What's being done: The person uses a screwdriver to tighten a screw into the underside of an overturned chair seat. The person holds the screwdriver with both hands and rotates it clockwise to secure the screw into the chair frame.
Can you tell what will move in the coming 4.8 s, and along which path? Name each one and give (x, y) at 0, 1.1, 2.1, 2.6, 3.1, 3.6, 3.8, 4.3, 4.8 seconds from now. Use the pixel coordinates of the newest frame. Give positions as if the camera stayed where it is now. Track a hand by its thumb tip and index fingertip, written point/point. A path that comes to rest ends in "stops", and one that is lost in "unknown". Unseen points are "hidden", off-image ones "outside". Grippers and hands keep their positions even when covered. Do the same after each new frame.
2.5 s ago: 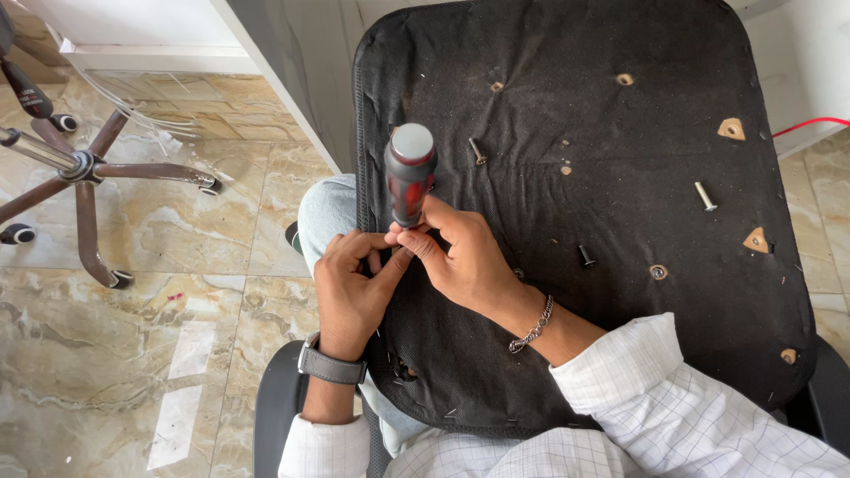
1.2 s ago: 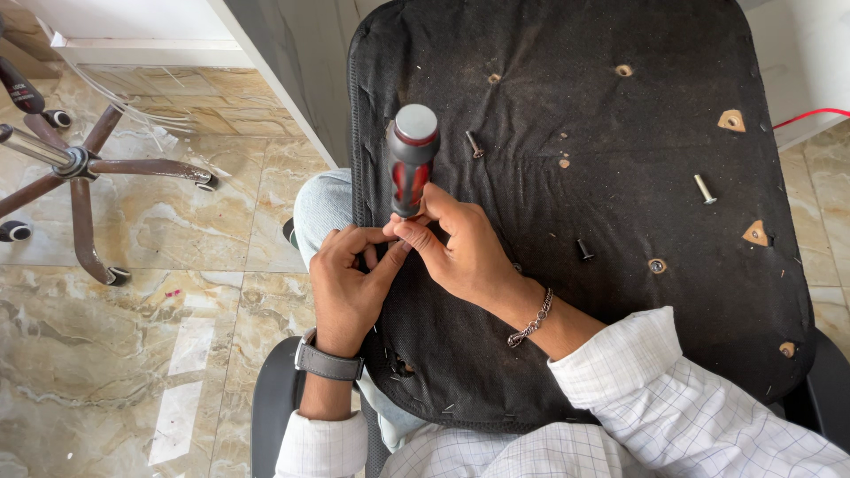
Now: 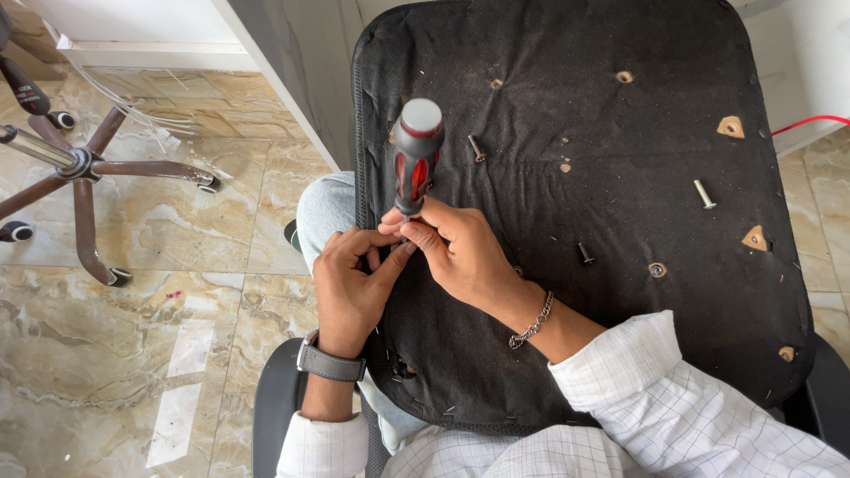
red and grey screwdriver: (416, 166) (419, 164) (419, 177) (432, 172) (431, 176) (432, 168) (426, 165) (539, 147) (579, 132)
left hand: (410, 247)/(394, 239) (411, 248)/(393, 241) (411, 248)/(393, 246) (412, 248)/(396, 245) (413, 249)/(394, 244) (413, 248)/(395, 245) (413, 248)/(395, 239) (413, 242)/(403, 232) (424, 204)/(429, 185)
right hand: (399, 227)/(390, 224) (400, 228)/(392, 221) (396, 235)/(401, 222) (397, 231)/(406, 221) (396, 236)/(406, 224) (398, 235)/(403, 225) (401, 230)/(399, 227) (452, 179)/(452, 183) (484, 168)/(490, 164)

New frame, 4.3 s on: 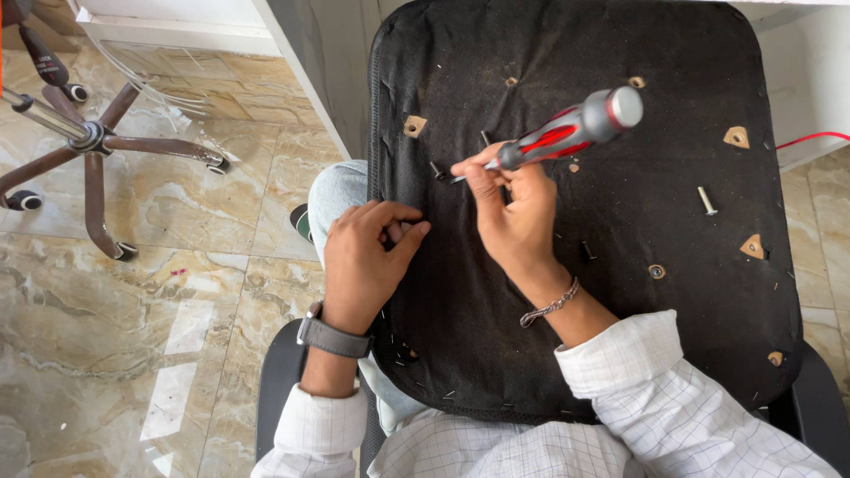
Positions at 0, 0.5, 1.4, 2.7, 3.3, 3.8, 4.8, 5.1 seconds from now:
red and grey screwdriver: (555, 138) (595, 125) (553, 102) (496, 81) (437, 22) (433, 52) (448, 55) (452, 64)
small black screw: (436, 170) (431, 177) (405, 127) (404, 122) (392, 122) (389, 123) (394, 119) (395, 118)
left hand: (424, 228)/(415, 218) (436, 191)/(442, 172) (402, 126)/(401, 120) (400, 112)/(399, 114) (401, 126)/(396, 114) (404, 121)/(392, 113) stops
right hand: (467, 166)/(466, 171) (498, 158)/(504, 154) (465, 117)/(467, 117) (417, 101)/(420, 101) (400, 80)/(410, 80) (392, 92)/(405, 93) (403, 84)/(413, 88) (404, 86)/(413, 89)

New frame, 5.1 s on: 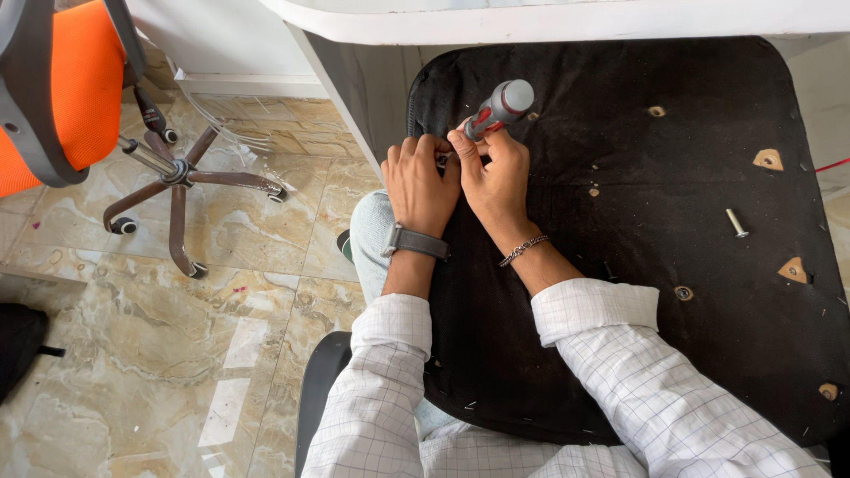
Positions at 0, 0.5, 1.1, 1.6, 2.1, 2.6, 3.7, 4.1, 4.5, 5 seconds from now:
red and grey screwdriver: (491, 114) (496, 115) (481, 116) (470, 117) (467, 116) (458, 109) (478, 118) (474, 117) (462, 107) (463, 109)
right hand: (450, 133)/(458, 135) (455, 131)/(460, 135) (445, 139)/(455, 141) (441, 144)/(449, 148) (438, 144)/(449, 150) (434, 142)/(443, 140) (443, 142)/(441, 137) (441, 143)/(444, 142) stops

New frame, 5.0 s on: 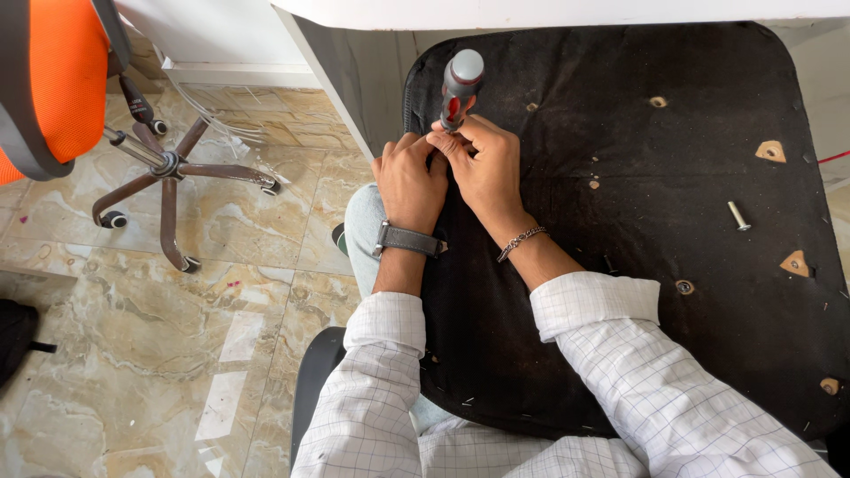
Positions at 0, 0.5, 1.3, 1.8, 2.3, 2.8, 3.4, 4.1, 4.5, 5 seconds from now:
red and grey screwdriver: (457, 97) (461, 87) (471, 93) (465, 105) (459, 110) (453, 96) (456, 93) (463, 85) (480, 82) (480, 80)

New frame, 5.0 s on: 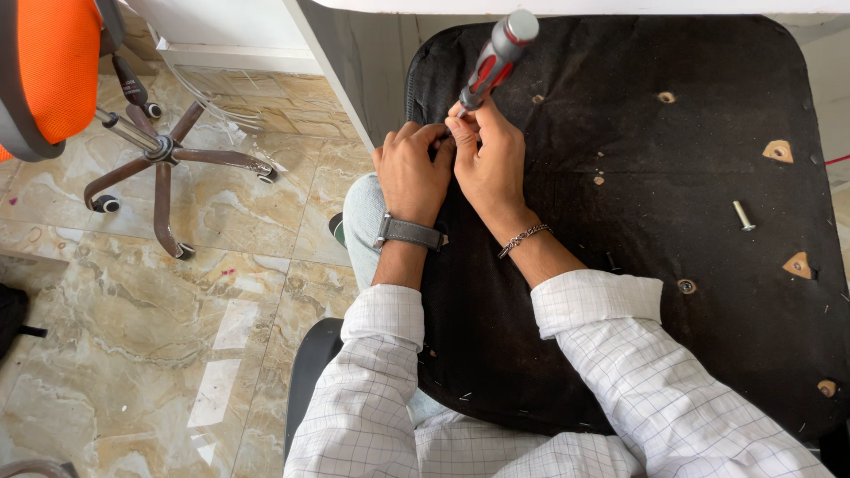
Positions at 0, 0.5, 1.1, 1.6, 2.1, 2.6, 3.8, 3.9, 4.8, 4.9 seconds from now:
red and grey screwdriver: (490, 69) (489, 74) (480, 70) (474, 69) (470, 67) (456, 79) (468, 78) (456, 79) (447, 92) (460, 92)

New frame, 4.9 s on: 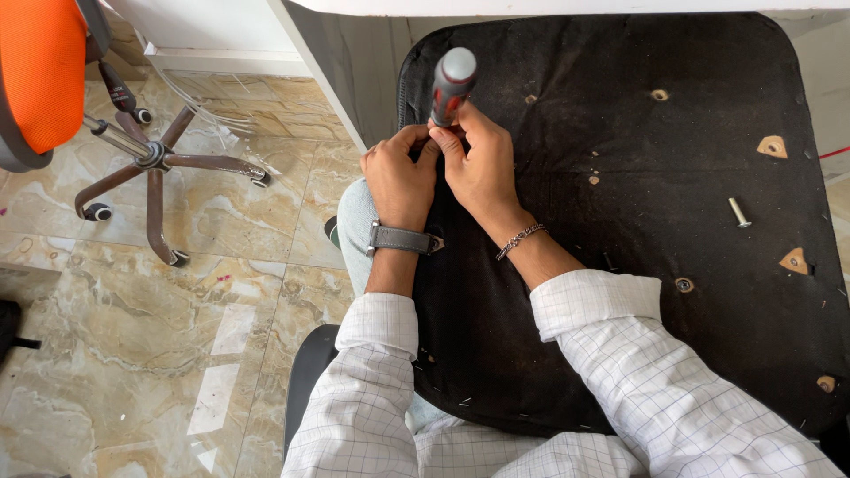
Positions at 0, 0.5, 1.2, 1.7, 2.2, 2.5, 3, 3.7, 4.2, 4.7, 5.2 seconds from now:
red and grey screwdriver: (449, 94) (431, 93) (432, 90) (440, 87) (445, 92) (442, 82) (447, 94) (460, 87) (460, 87) (464, 92) (449, 92)

